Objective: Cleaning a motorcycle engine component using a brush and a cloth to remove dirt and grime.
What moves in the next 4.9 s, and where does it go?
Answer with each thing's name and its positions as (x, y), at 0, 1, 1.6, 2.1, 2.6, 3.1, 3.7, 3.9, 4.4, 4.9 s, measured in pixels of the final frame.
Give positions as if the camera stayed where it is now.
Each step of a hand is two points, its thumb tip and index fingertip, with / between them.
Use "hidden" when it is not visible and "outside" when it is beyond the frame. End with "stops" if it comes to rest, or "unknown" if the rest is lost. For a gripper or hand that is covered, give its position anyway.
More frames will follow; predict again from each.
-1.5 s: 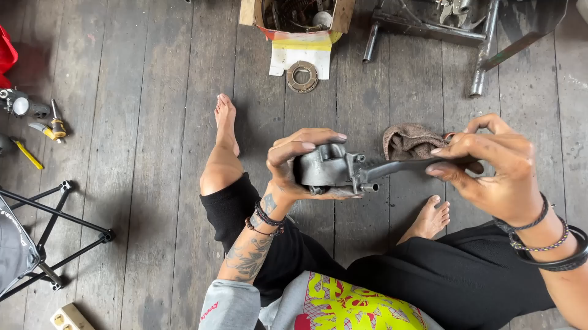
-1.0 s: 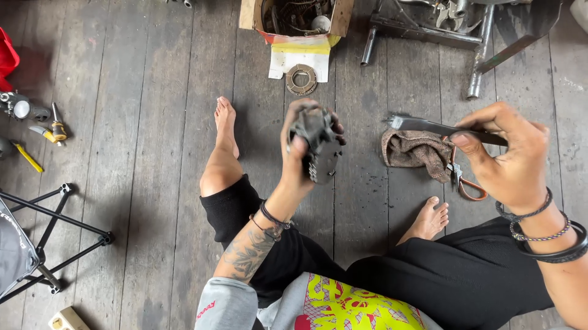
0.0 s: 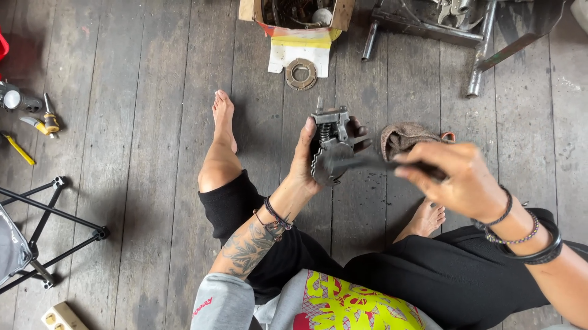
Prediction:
gray metal engine component: (331, 145) (336, 149) (337, 149) (337, 152) (338, 153) (337, 153) (329, 131) (326, 131) (324, 126) (318, 126)
black cleaning brush: (388, 163) (390, 166) (388, 162) (383, 174) (385, 172) (383, 179) (420, 145) (392, 160) (374, 183) (370, 183)
left hand: (311, 120)/(346, 113) (319, 122)/(354, 122) (321, 120)/(356, 122) (322, 124)/(354, 122) (322, 123)/(354, 121) (324, 122)/(357, 124) (306, 108)/(349, 112) (305, 109)/(342, 110) (311, 121)/(333, 103) (331, 137)/(306, 96)
right hand: (399, 176)/(398, 163) (403, 178)/(399, 162) (398, 176)/(396, 161) (393, 184)/(391, 173) (395, 184)/(392, 174) (395, 189)/(394, 175) (429, 158)/(428, 150) (410, 169)/(409, 157) (376, 192)/(369, 192) (376, 194)/(369, 193)

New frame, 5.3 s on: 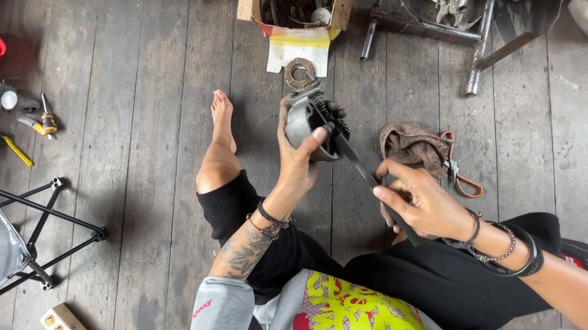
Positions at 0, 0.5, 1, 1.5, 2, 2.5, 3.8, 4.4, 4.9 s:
gray metal engine component: (314, 124) (315, 125) (312, 122) (315, 122) (286, 115) (311, 122) (316, 123) (316, 125) (312, 120)
black cleaning brush: (372, 182) (373, 180) (373, 178) (373, 178) (385, 174) (402, 136) (382, 149) (379, 143) (382, 140)
left hand: (326, 131)/(302, 94) (329, 137)/(304, 95) (320, 128)/(297, 97) (322, 124)/(301, 98) (279, 112)/(260, 89) (307, 119)/(307, 89) (322, 124)/(289, 111) (323, 126)/(290, 108) (318, 119)/(289, 103)
right hand: (376, 190)/(371, 191) (378, 188)/(370, 184) (381, 187)/(372, 186) (378, 186)/(369, 186) (393, 180)/(384, 181) (413, 146)/(415, 138) (396, 162)/(392, 157) (396, 153)/(391, 151) (395, 152)/(395, 149)

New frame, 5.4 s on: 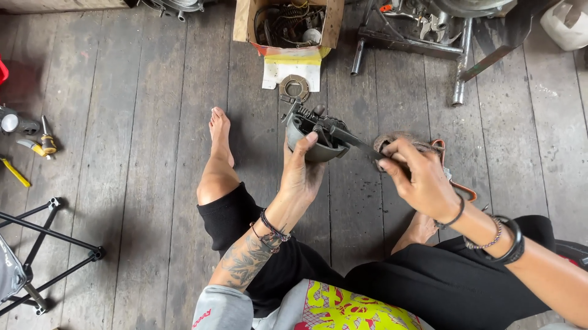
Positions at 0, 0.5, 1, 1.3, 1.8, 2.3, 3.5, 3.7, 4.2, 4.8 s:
gray metal engine component: (317, 134) (319, 137) (324, 144) (312, 139) (315, 141) (312, 124) (344, 154) (350, 153) (332, 152) (333, 148)
black cleaning brush: (375, 154) (392, 144) (370, 161) (365, 170) (366, 173) (391, 152) (391, 165) (382, 143) (367, 154) (365, 143)
left hand: (317, 129)/(304, 109) (315, 129)/(303, 111) (316, 147)/(311, 134) (308, 137)/(296, 123) (314, 142)/(299, 124) (276, 111)/(304, 105) (333, 136)/(348, 126) (329, 129)/(348, 132) (306, 121)/(355, 104) (317, 125)/(330, 118)
right hand: (382, 162)/(384, 158) (404, 150)/(404, 150) (383, 170)/(383, 169) (370, 176)/(372, 176) (373, 182)/(378, 185) (402, 158)/(395, 163) (375, 197)/(379, 144) (372, 181)/(372, 131) (343, 176)/(344, 149) (341, 175)/(345, 150)

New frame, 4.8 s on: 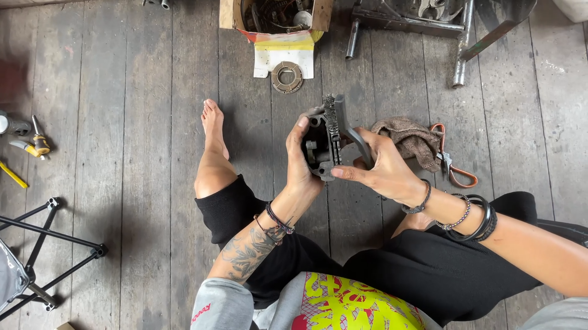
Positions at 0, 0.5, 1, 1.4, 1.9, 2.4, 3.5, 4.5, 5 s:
gray metal engine component: (322, 142) (320, 137) (342, 151) (351, 148) (355, 141) (355, 146) (320, 121) (358, 131) (357, 132)
black cleaning brush: (354, 136) (370, 115) (393, 117) (368, 113) (360, 125) (362, 128) (390, 125) (433, 138) (415, 159)
left hand: (304, 118)/(319, 110) (308, 106)/(336, 102) (322, 116)/(345, 119) (345, 134)/(352, 108) (378, 178)/(353, 103) (368, 178)/(347, 121) (284, 106)/(319, 101) (348, 118)/(351, 112) (353, 95)/(341, 93)
right hand: (330, 170)/(334, 143) (352, 141)/(354, 115) (369, 133)/(373, 118) (355, 143)/(357, 130) (348, 182)/(351, 121) (346, 172)/(358, 136) (402, 135)/(392, 121) (439, 153)/(440, 135) (423, 169)/(424, 173)

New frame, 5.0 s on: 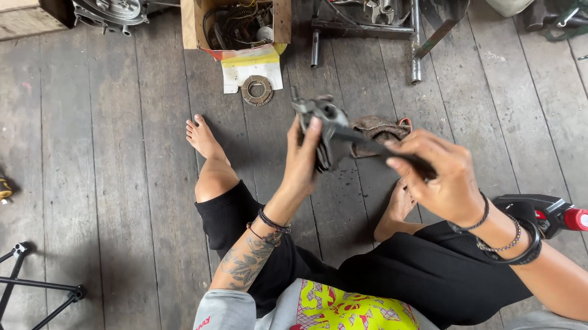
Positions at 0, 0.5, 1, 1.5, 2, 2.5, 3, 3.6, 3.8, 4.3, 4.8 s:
gray metal engine component: (325, 131) (316, 122) (304, 125) (308, 127) (303, 125) (309, 127) (318, 138) (346, 147) (345, 149) (348, 151) (349, 152)
black cleaning brush: (381, 149) (380, 148) (376, 157) (383, 157) (388, 156) (384, 152) (423, 130) (464, 135) (466, 137) (477, 118) (448, 135)
left hand: (314, 96)/(306, 97) (293, 105)/(301, 101) (282, 110)/(297, 95) (285, 111)/(304, 98) (277, 111)/(294, 94) (308, 121)/(301, 107) (308, 137)/(315, 116) (367, 170)/(366, 126) (362, 173)/(361, 128) (367, 174)/(361, 128) (372, 170)/(361, 124)
right hand: (390, 157)/(391, 161) (391, 162)/(392, 154) (384, 169)/(379, 165) (389, 175)/(383, 161) (391, 174)/(390, 161) (382, 161)/(384, 158) (422, 139)/(417, 131) (439, 142)/(436, 142) (434, 145)/(423, 149) (446, 131)/(460, 123) (434, 149)/(436, 140)

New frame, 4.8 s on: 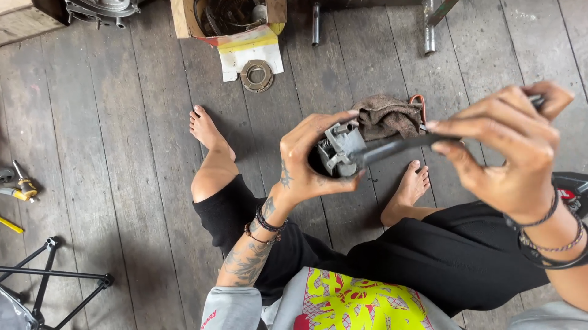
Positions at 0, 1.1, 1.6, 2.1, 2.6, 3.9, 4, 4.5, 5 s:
gray metal engine component: (339, 150) (321, 131) (369, 99) (360, 111) (367, 122) (374, 137) (371, 131) (355, 132) (343, 133)
black cleaning brush: (439, 138) (400, 117) (374, 175) stops
dirty brown cloth: (388, 116) (388, 116) (400, 107) (402, 114) (528, 76) hidden hidden (430, 56) (390, 70)
left hand: (365, 168)/(350, 118) (347, 146)/(323, 98) (394, 117)/(376, 70) (384, 127)/(368, 82) (384, 136)/(373, 96) (387, 161)/(384, 111) (379, 149)/(378, 106) (383, 138)/(363, 106) (373, 145)/(350, 108)
right hand: (435, 141)/(437, 131) (402, 132)/(406, 127) (378, 125)/(378, 119) (419, 107)/(418, 108) (569, 80)/(559, 76) (400, 141)/(407, 139) (395, 125)/(402, 127) (532, 15)/(518, 8) (421, 62)/(437, 49)

